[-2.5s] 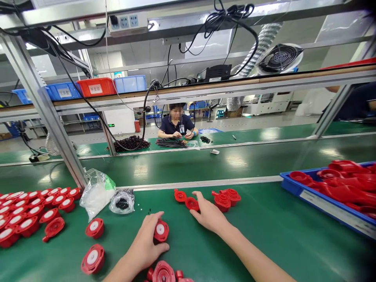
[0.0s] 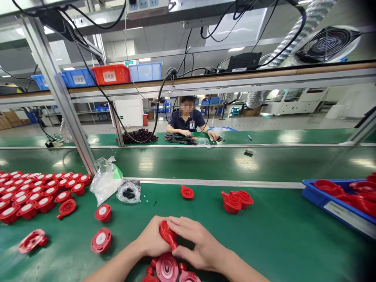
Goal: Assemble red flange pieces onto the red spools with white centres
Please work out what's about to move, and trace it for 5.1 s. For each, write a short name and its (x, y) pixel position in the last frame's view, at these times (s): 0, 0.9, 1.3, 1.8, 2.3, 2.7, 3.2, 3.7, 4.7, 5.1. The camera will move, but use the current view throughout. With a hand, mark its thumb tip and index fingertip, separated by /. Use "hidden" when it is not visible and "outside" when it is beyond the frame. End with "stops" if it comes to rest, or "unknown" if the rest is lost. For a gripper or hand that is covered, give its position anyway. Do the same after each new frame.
red spool with white centre: (103, 213) hidden hidden (167, 221) (163, 220) (163, 217) (166, 221) (165, 222) hidden hidden
red flange piece: (187, 192) (187, 192) (186, 197) (190, 205) (194, 215) (189, 209) (189, 207) (183, 205) (168, 227) (168, 228)
left hand: (174, 249)/(175, 241) (120, 210)/(116, 198) (141, 219)/(151, 206) (172, 233)/(169, 212) (176, 231)/(163, 219) (174, 224)/(168, 214) (178, 230)/(168, 226) (178, 231)/(167, 226) (171, 235)/(171, 229) (171, 238)/(167, 230)
right hand: (175, 254)/(165, 226) (202, 198)/(199, 189) (186, 207)/(185, 200) (185, 220)/(182, 200) (188, 229)/(193, 213) (187, 199)/(182, 202) (187, 204)/(184, 204) (191, 217)/(181, 199) (176, 244)/(168, 219) (177, 243)/(169, 220)

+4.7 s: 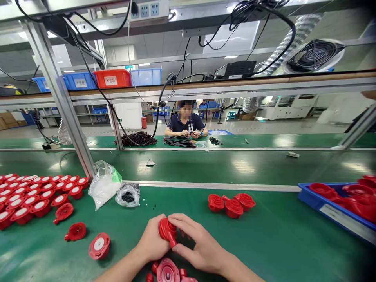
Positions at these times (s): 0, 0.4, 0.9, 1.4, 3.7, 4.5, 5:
bunch of red flange pieces: (232, 204) (232, 204) (232, 204) (232, 204) hidden hidden (175, 255)
left hand: (171, 240)/(171, 234) (171, 242)/(167, 234) (172, 238)/(168, 234) (170, 231)/(167, 230) unknown
right hand: (176, 249)/(168, 223) (177, 248)/(169, 224) (176, 251)/(167, 224) (169, 241)/(166, 221) unknown

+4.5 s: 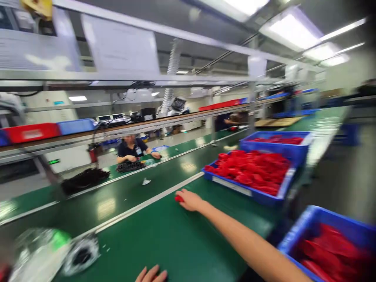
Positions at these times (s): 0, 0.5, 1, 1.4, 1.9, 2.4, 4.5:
red flange piece: outside outside outside outside outside (93, 274) hidden
bunch of red flange pieces: hidden outside outside outside outside (142, 272) (151, 235)

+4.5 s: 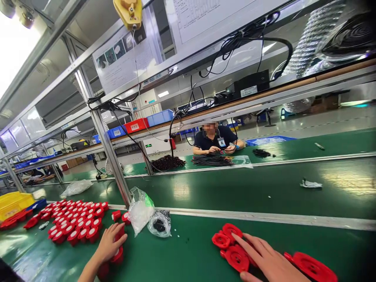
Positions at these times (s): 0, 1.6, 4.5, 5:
bunch of red flange pieces: (236, 251) (248, 249) hidden (262, 252)
right hand: (243, 268)/(233, 236) (230, 273)/(220, 245) unknown

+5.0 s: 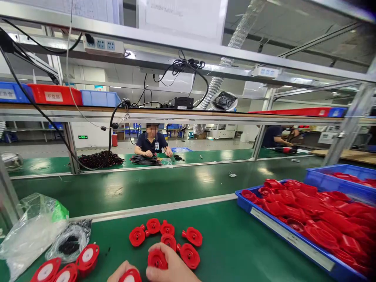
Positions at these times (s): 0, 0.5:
right hand: (148, 275)/(151, 256) (152, 257)/(150, 255)

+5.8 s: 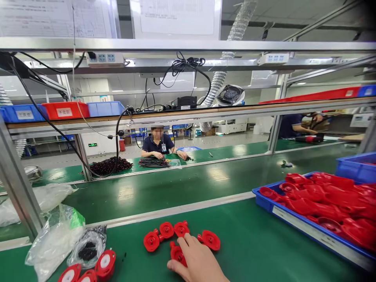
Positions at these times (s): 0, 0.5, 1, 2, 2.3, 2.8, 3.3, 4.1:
red flange piece: (178, 255) (178, 261) (176, 248) (175, 259) (175, 261) (162, 272) outside outside
right hand: (172, 261)/(179, 249) (167, 257)/(170, 256) (170, 254)/(170, 251) (171, 252)/(174, 266) (171, 252)/(172, 264) outside/(160, 255) outside/(151, 273) outside/(153, 281)

